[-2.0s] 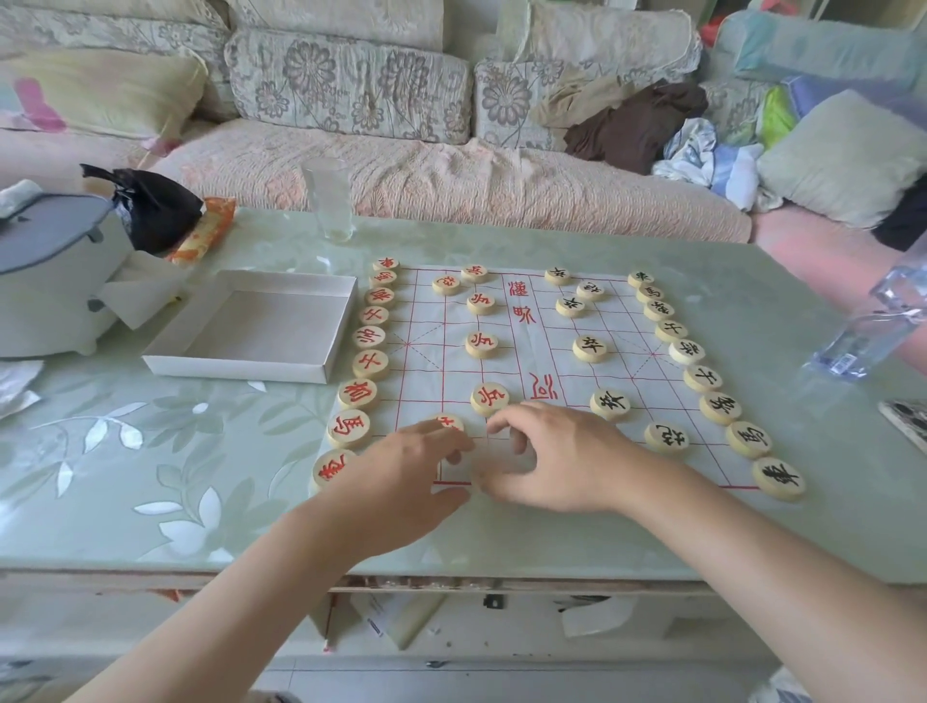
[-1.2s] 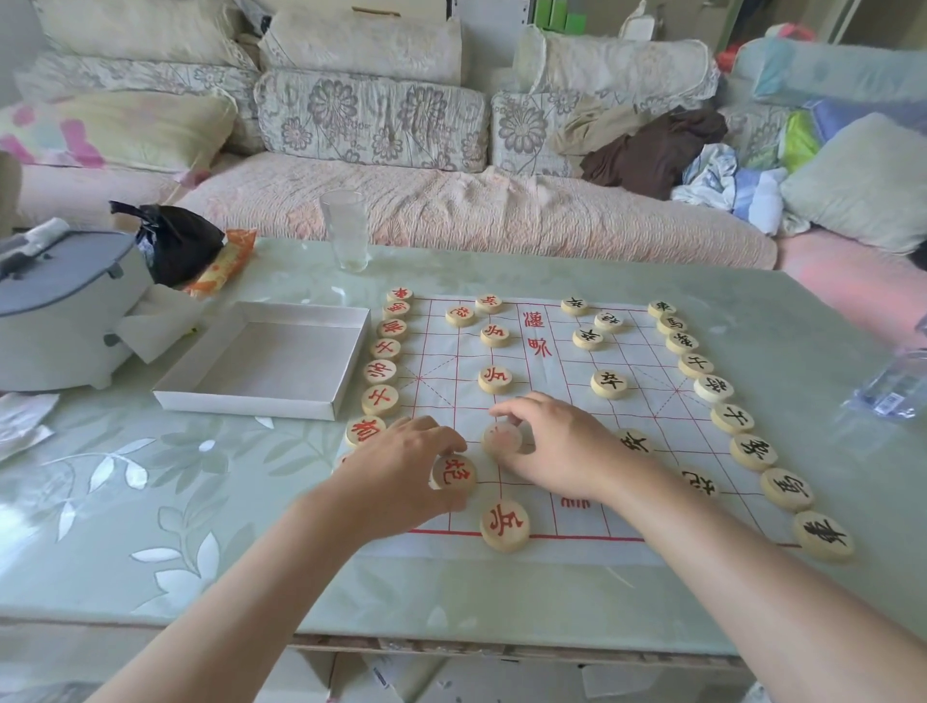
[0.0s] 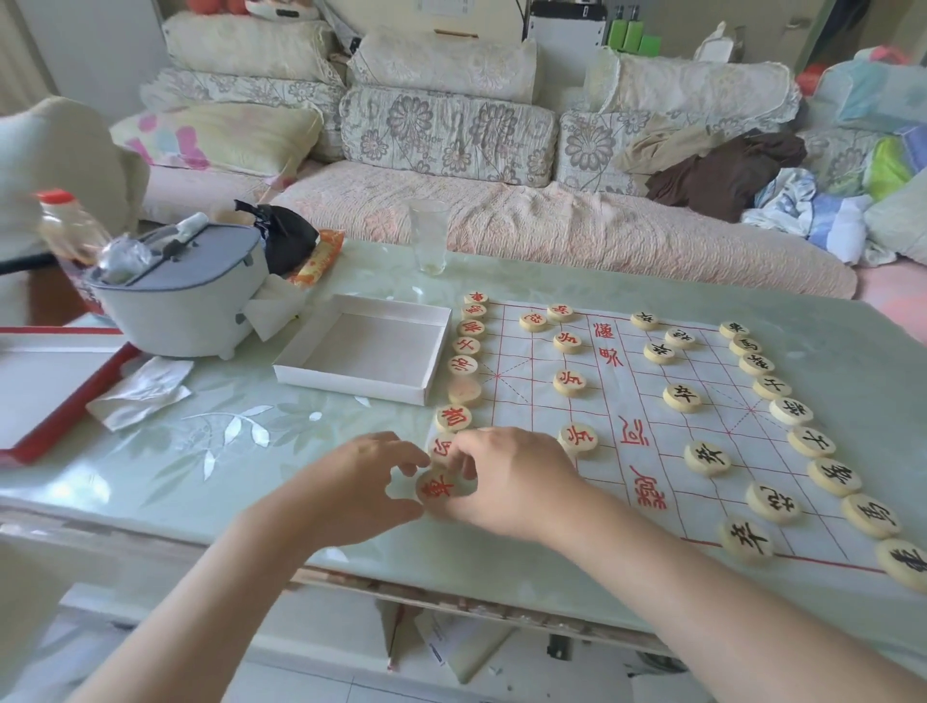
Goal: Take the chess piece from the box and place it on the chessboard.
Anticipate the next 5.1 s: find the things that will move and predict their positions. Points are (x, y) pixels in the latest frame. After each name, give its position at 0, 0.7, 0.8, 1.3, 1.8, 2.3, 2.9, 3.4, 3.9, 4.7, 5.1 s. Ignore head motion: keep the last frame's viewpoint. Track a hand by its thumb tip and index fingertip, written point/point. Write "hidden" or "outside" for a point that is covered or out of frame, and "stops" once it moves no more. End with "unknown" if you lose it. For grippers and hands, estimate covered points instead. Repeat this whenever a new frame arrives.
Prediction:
red general chess piece: (463, 365) (463, 365) (463, 365) (463, 365) (463, 365) (463, 365) (463, 365) (463, 365) (463, 365) (459, 368) (461, 337)
left hand: (427, 503)/(434, 463) (406, 514)/(416, 468) (413, 511)/(427, 469) (420, 508)/(425, 456) (428, 450)/(431, 432) (429, 424)/(434, 403) (433, 421)/(445, 405) (441, 378)/(462, 372) (441, 391)/(465, 377) (436, 352)/(434, 331) (410, 353)/(393, 341)
right hand: (422, 499)/(452, 473) (448, 508)/(444, 476) (423, 513)/(443, 480) (435, 499)/(443, 470) (457, 454)/(446, 427) (473, 417)/(462, 395) (455, 421)/(455, 402) (460, 393)/(466, 377) (455, 397)/(456, 383) (473, 368)/(435, 352) (455, 352)/(448, 322)

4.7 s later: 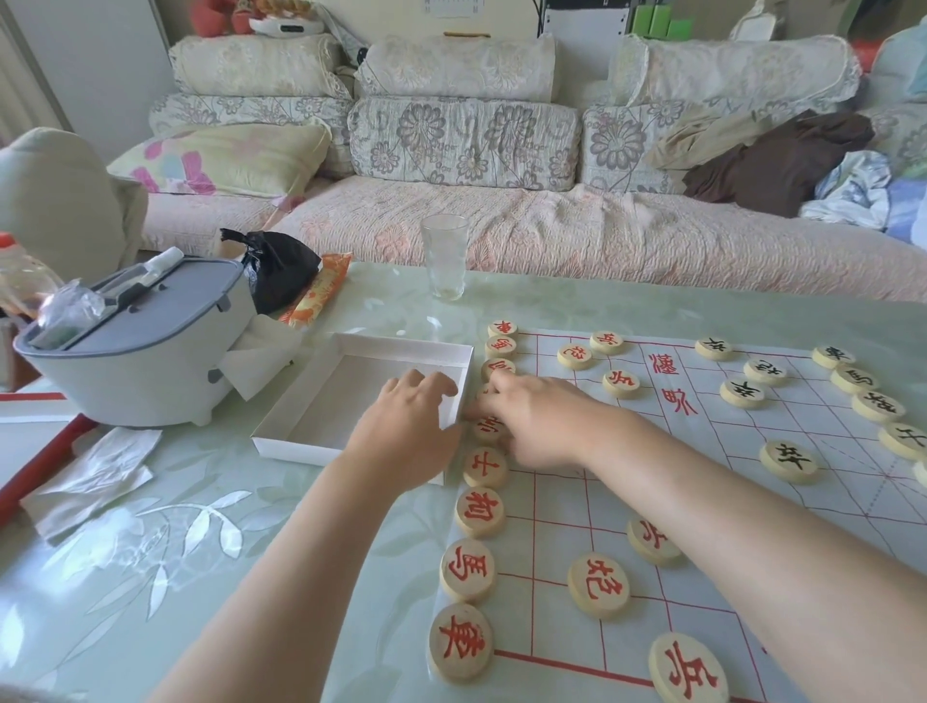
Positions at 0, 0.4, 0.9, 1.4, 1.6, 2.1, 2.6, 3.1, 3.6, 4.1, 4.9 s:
red general chess piece: (488, 428) (489, 390) (478, 376) (501, 398) (505, 420) (491, 427) stops
red elephant chess piece: (500, 368) (500, 368) (500, 368) (500, 368) (500, 368) (500, 368) (500, 368) (500, 368) (500, 368) (499, 368) (501, 322)
left hand: (458, 413)/(455, 384) (426, 414)/(404, 396) (469, 363)/(481, 363) (461, 386)/(465, 387) (455, 407)/(477, 401) (452, 426)/(498, 413) (458, 394)/(494, 366) (463, 395)/(496, 379) (460, 364)/(484, 340) (448, 342)/(458, 319) (493, 299)/(484, 312)
right hand: (507, 430)/(457, 409) (483, 413)/(472, 373) (479, 401)/(460, 345) (487, 413)/(488, 386) (496, 438)/(506, 416) (499, 435)/(497, 425) (501, 388)/(504, 373) (499, 401)/(499, 383) (524, 376)/(510, 354) (496, 377)/(474, 359) (497, 341)/(485, 294)

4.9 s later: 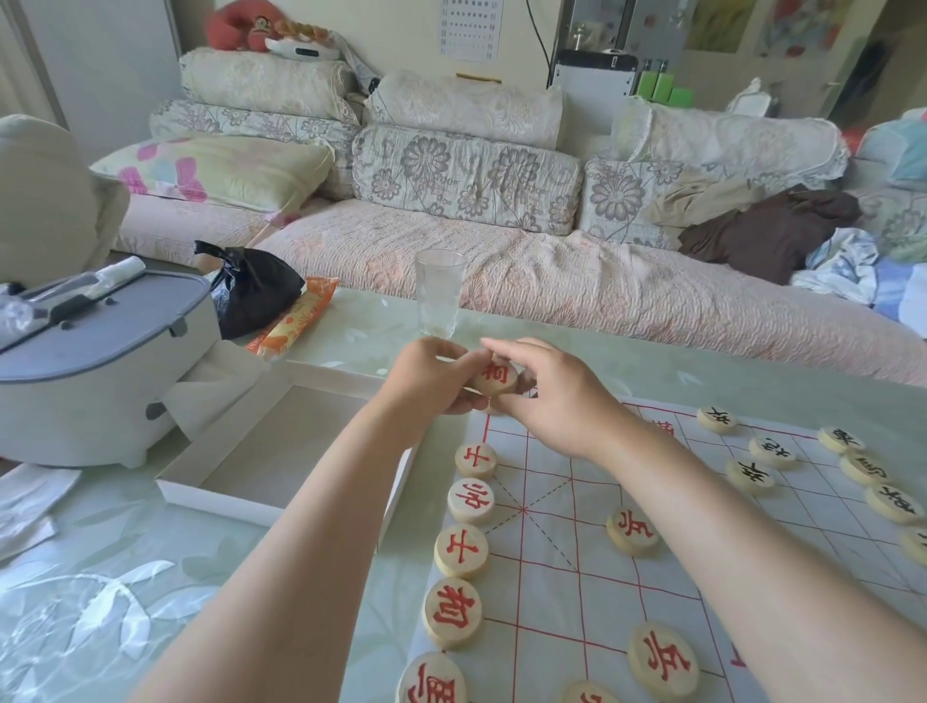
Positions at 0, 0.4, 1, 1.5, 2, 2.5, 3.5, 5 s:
red elephant chess piece: (495, 375) (495, 388) (500, 424) (485, 423) stops
red horse chess piece: (491, 399) (491, 399) (491, 399) (491, 399) (488, 396) (488, 348) (495, 401) (492, 399)
left hand: (489, 351)/(477, 363) (480, 369)/(486, 371) (450, 411)/(487, 399) (453, 414)/(487, 411) (445, 377)/(459, 360) (483, 352)/(483, 352) (464, 396)/(497, 387) (451, 394)/(493, 383)
right hand: (489, 398)/(480, 343) (485, 406)/(486, 362) (506, 441)/(497, 419) (496, 436)/(487, 412) (506, 394)/(466, 384) (476, 367)/(487, 343) (492, 402)/(502, 390) (493, 384)/(492, 355)

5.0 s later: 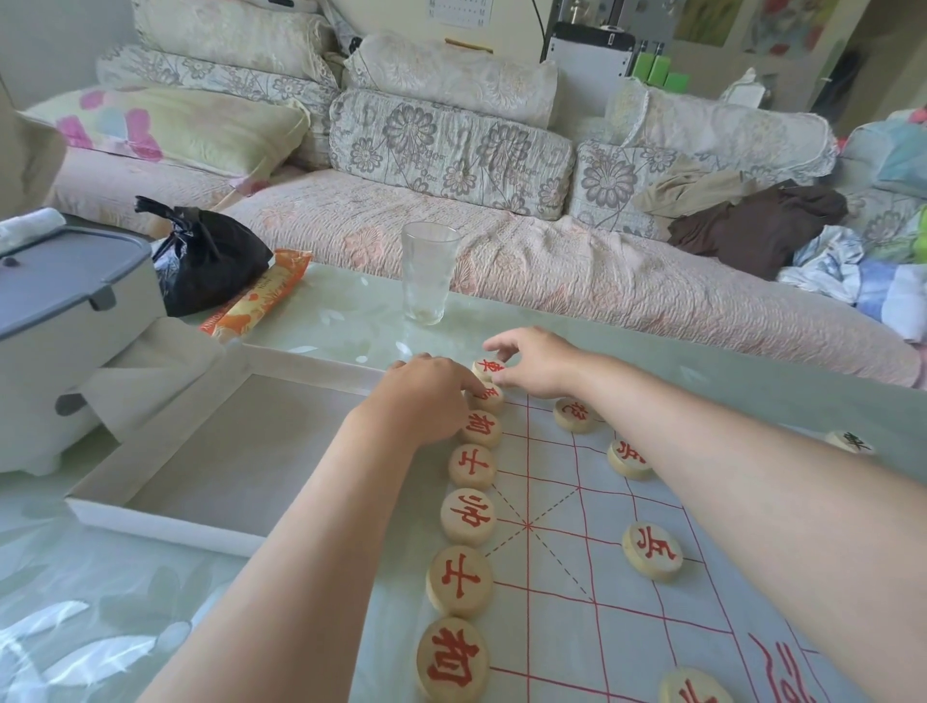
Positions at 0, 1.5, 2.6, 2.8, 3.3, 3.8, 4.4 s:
left hand: (444, 389)/(491, 376) (591, 417)/(582, 386) (600, 405)/(598, 370) (605, 443)/(610, 415) (615, 461)/(612, 423) (621, 462)/(610, 427) (618, 555)/(616, 493)
right hand: (489, 376)/(487, 344) (606, 397)/(613, 360) (649, 405)/(633, 382) (635, 469)/(633, 433) (627, 464)/(618, 412) (643, 458)/(634, 402) (673, 586)/(669, 501)

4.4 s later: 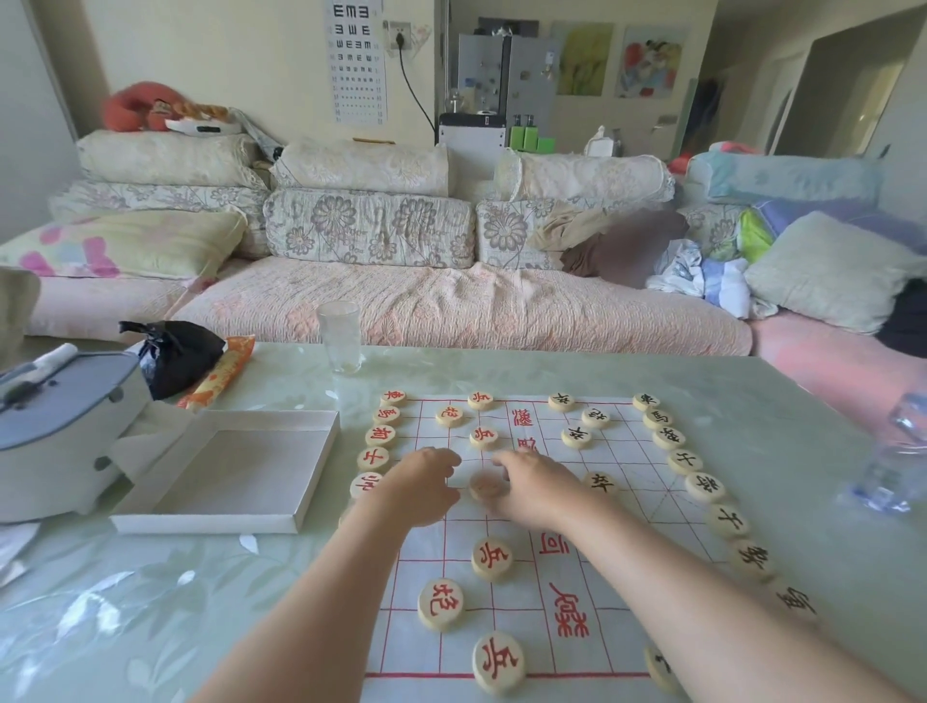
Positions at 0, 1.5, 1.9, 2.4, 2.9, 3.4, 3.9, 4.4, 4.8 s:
left hand: (454, 487)/(459, 455) (608, 534)/(607, 501) (637, 579)/(612, 523) (633, 577)/(615, 532) (643, 599)/(638, 547) (672, 693)/(658, 635) (661, 593)/(641, 557) (683, 591)/(689, 574) (681, 609)/(692, 583)
right hand: (482, 496)/(490, 452) (658, 534)/(632, 508) (653, 566)/(629, 515) (621, 575)/(629, 554) (684, 606)/(662, 587) outside/(669, 647) (731, 607)/(692, 550) (700, 618)/(675, 561) (692, 618)/(693, 599)

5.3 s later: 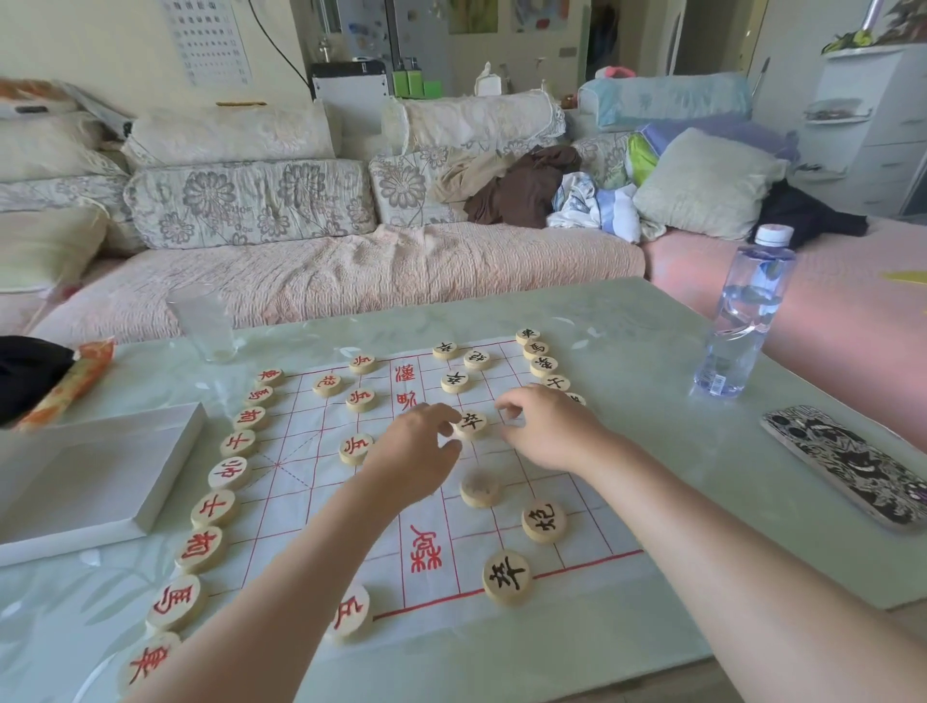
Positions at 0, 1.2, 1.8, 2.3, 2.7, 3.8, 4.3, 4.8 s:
left hand: (455, 434)/(461, 414) (457, 433)/(460, 410) (426, 380)/(435, 351) (414, 383)/(439, 365) (443, 390)/(442, 367) (422, 350)/(433, 333) (455, 340)/(440, 333) (457, 342)/(447, 329)
right hand: (498, 426)/(495, 402) (460, 434)/(458, 395) (452, 379)/(456, 356) (447, 391)/(449, 376) (442, 391)/(443, 373) (478, 357)/(465, 332) (464, 363)/(466, 340) (468, 362)/(468, 338)

